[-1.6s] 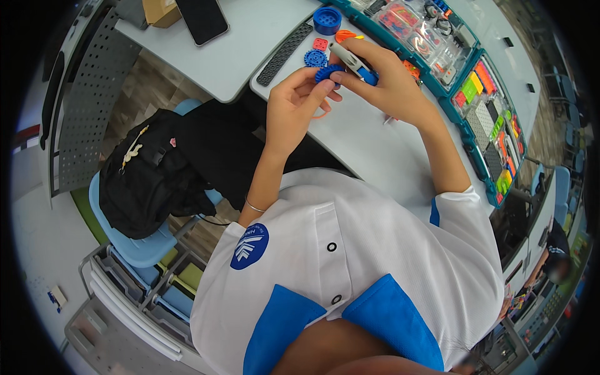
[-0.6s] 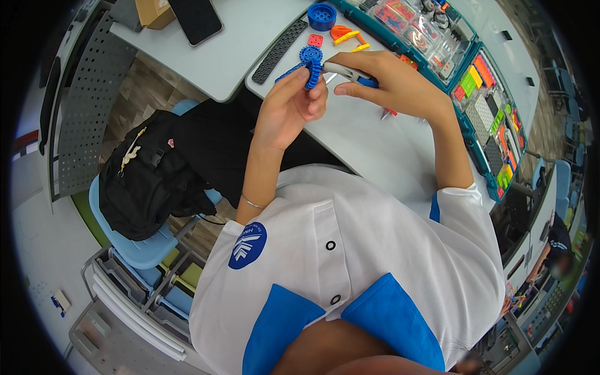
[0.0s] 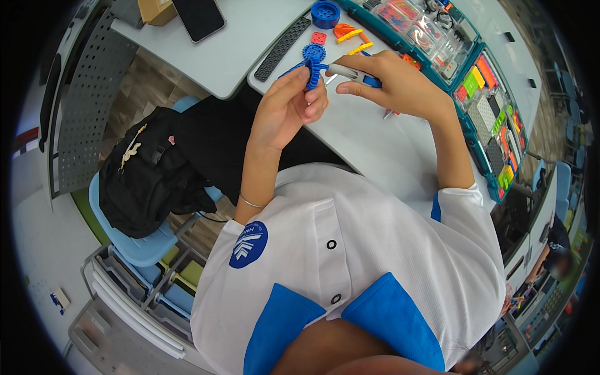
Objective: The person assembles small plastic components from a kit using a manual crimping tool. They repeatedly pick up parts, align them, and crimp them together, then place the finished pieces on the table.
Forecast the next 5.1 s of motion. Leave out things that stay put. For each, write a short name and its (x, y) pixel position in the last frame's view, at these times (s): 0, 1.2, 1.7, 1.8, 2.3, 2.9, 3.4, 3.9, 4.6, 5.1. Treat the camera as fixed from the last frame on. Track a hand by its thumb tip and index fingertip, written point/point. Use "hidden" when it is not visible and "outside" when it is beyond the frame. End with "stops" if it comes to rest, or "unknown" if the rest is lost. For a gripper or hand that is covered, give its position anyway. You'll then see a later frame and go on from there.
grey and blue crimping pliers: (362, 77) (391, 58) (386, 63) (377, 68) (408, 44) (383, 57) (392, 53) (386, 78) (395, 36) (387, 42)
blue gear: (313, 75) (275, 47) (259, 36) (257, 41) stops
black perforated beam: hidden (425, 109) (425, 109) (425, 109) (425, 109) (425, 109) (365, 109) (336, 119) (317, 101) (242, 64)
orange perforated block: hidden hidden hidden hidden (387, 66) (387, 66) (369, 51) (351, 56) (350, 42) (270, 45)
red square plate: hidden (434, 112) (434, 112) (434, 112) (434, 112) (434, 112) (365, 146) (329, 157) (324, 142) (249, 116)
small blue pin: (324, 67) (355, 40) (348, 47) (339, 55) (334, 62) hidden hidden hidden hidden hidden
left hand: (299, 67)/(319, 81) (271, 43)/(263, 43) (274, 35)/(271, 33) (320, 47)/(325, 40) (334, 64)/(335, 55) (366, 64)/(366, 58) (359, 46)/(378, 63) (332, 44)/(361, 72) (336, 51)/(343, 41) (264, 39)/(257, 47)
right hand: (339, 93)/(335, 68) (372, 66)/(374, 46) (364, 77)/(364, 57) (360, 83)/(359, 63) (397, 59)/(396, 41) (386, 67)/(376, 45) (380, 57)/(376, 38) (373, 75)/(371, 57) (363, 50)/(369, 41) (365, 54)/(366, 41)

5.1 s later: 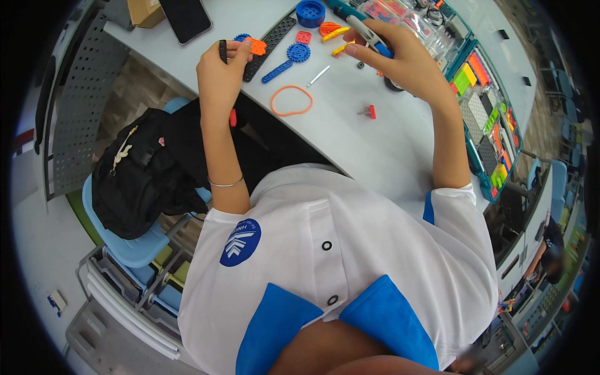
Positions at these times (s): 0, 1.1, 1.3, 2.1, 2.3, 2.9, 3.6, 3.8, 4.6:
grey and blue crimping pliers: (371, 39) (329, 73) (340, 71) (354, 57) (355, 59) (353, 57) (348, 58) (339, 58) (343, 67)
black perforated beam: (225, 66) (298, 56) (295, 56) (332, 30) (341, 29) (323, 24) (338, 24) (320, 28) (310, 30)
orange perforated block: (255, 46) (252, 21) stops
red square plate: (232, 117) (313, 94) (320, 75) (318, 74) (315, 73) (309, 70) hidden hidden (302, 71)
left hand: (249, 40)/(242, 48) outside/(286, 13) (256, 5)/(286, 11) (323, 51)/(325, 47) (326, 56)/(322, 44) (312, 45)/(317, 41) (325, 53)/(321, 38) (297, 46)/(297, 33) (301, 43)/(305, 38)
right hand: (348, 52)/(350, 39) (307, 83)/(312, 62) (316, 86)/(322, 67) (338, 67)/(350, 59) (335, 63)/(350, 60) (337, 62)/(349, 59) (329, 62)/(341, 61) (324, 62)/(334, 68) (340, 81)/(332, 56)

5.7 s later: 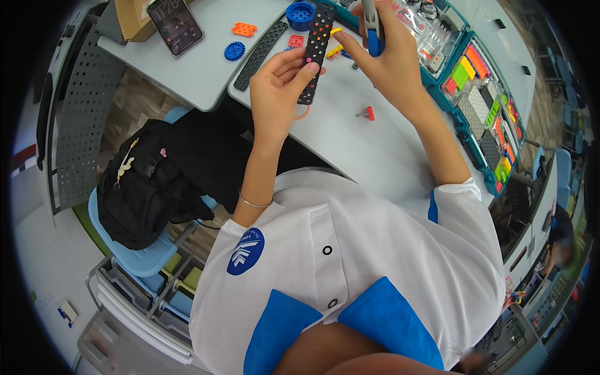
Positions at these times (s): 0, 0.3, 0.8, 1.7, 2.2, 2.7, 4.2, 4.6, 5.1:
grey and blue crimping pliers: (373, 30) (338, 59) (349, 53) (366, 47) (350, 48) (358, 40) (367, 96) (362, 98) (354, 101)
black perforated beam: (316, 53) (324, 49) (328, 48) (284, 37) (314, 37) (329, 38) (354, 95) (331, 93) (332, 92)
left hand: (319, 67)/(313, 49) (320, 62)/(314, 41) (319, 70)/(312, 42) (285, 51)/(298, 34) (328, 67)/(320, 43) (331, 70)/(326, 47) (331, 93)/(332, 87) (332, 92)/(333, 89) (333, 94)/(332, 94)
right hand: (344, 30)/(358, 25) (329, 67)/(314, 39) (338, 57)/(335, 36) (345, 62)/(345, 44) (331, 60)/(329, 33) (333, 51)/(333, 30) (360, 104)/(351, 86) stops

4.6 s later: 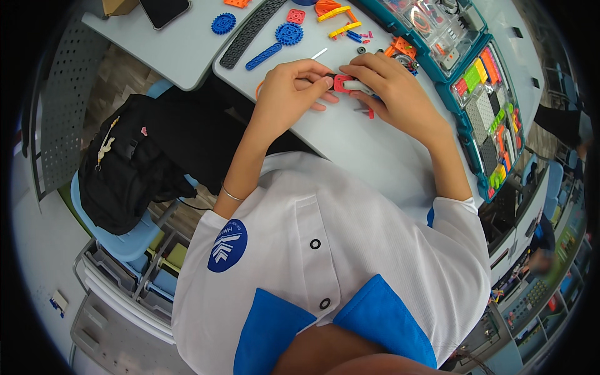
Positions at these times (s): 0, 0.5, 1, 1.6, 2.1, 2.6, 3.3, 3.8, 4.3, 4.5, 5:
grey and blue crimping pliers: (364, 89) (354, 91) (376, 86) (379, 71) (368, 78) (362, 77) (368, 77) (369, 76) (377, 74) (382, 73) (404, 78)
black perforated beam: (330, 82) (332, 81) (340, 83) (354, 84) (352, 74) (352, 74) (352, 74) (352, 74) (357, 71) (360, 70) (365, 80)
red square plate: (342, 83) (342, 82) (354, 73) (362, 63) hidden hidden hidden hidden hidden hidden hidden
black smartphone: (164, 8) (164, 8) (164, 8) (164, 8) (164, 8) outside outside outside outside stops
left hand: (330, 79)/(331, 75) (331, 81)/(330, 80) (329, 80)/(331, 77) (327, 76)/(329, 71) (253, 1)/outside outside outside outside outside (318, 61)/(319, 34) (347, 82)/(345, 53)
right hand: (355, 95)/(350, 74) (358, 95)/(348, 74) (358, 87)/(352, 62) (370, 72)/(363, 50) (357, 86)/(355, 63) (355, 84)/(352, 63) (356, 86)/(354, 62) (357, 85)/(355, 61) (356, 85)/(358, 57) (355, 87)/(359, 56) (366, 80)/(371, 56)

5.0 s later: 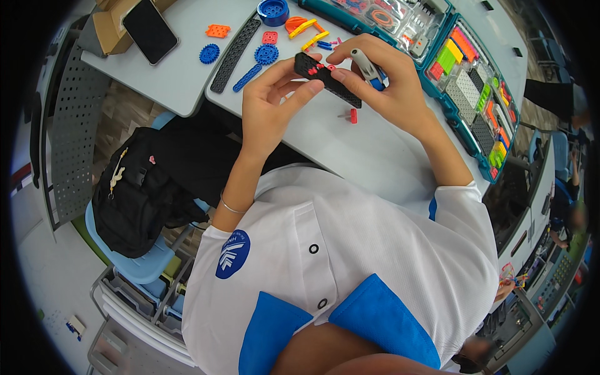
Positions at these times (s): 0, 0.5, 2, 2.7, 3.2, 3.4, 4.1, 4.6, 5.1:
grey and blue crimping pliers: (369, 72) (365, 79) (343, 95) (352, 99) (342, 95) (343, 95) (340, 97) (366, 68) (362, 66)
black perforated beam: (328, 80) (338, 92) (312, 73) (313, 85) (308, 74) (314, 75) (282, 81) (262, 85) (280, 78)
small red pin: hidden hidden hidden hidden (314, 73) (319, 76) (305, 82) (345, 50) (347, 52)
small red pin: hidden hidden hidden hidden hidden hidden hidden (266, 55) (286, 68)
left hand: (321, 87)/(315, 62) (327, 90)/(325, 65) (309, 77)/(318, 76) (325, 91)/(323, 75) (305, 80)/(312, 76) (314, 83)/(316, 75) (266, 77)/(275, 80) (256, 64)/(277, 73) (278, 74)/(296, 73)
right hand: (335, 81)/(335, 59) (334, 82)/(336, 62) (325, 99)/(319, 84) (329, 114)/(326, 102) (332, 106)/(324, 84) (331, 102)/(341, 90) (323, 104)/(330, 101) (358, 73)/(362, 60) (357, 73)/(349, 49)

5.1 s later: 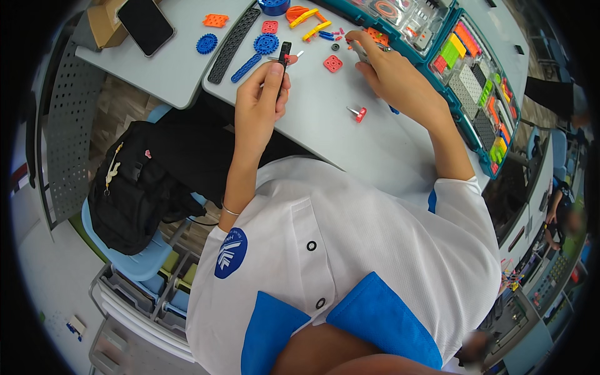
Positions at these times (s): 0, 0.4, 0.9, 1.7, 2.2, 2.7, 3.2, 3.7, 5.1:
grey and blue crimping pliers: (365, 57) (364, 60) (375, 65) (351, 112) (354, 122) (357, 129) (365, 126) (376, 133) (366, 79)
black perforated beam: (281, 67) (295, 66) (308, 75) (319, 79) (327, 93) (326, 101) (336, 94) (318, 85) (290, 87)
small red pin: (287, 58) hidden hidden (324, 80) (331, 94) (332, 102) (340, 97) (351, 98) (347, 46)
left hand: (279, 63)/(297, 63) (293, 70)/(306, 74) (306, 81)/(314, 87) (316, 85)/(315, 103) (322, 101)/(327, 98) (322, 109)/(332, 82) (330, 102)/(341, 81) (317, 82)/(326, 67) (294, 73)/(299, 62)
right hand: (360, 64)/(351, 40) (361, 62)/(352, 39) (364, 70)/(362, 38) (331, 116)/(336, 83) (338, 126)/(339, 97) (340, 131)/(338, 106) (345, 126)/(340, 104) (360, 126)/(348, 97) (352, 70)/(351, 48)

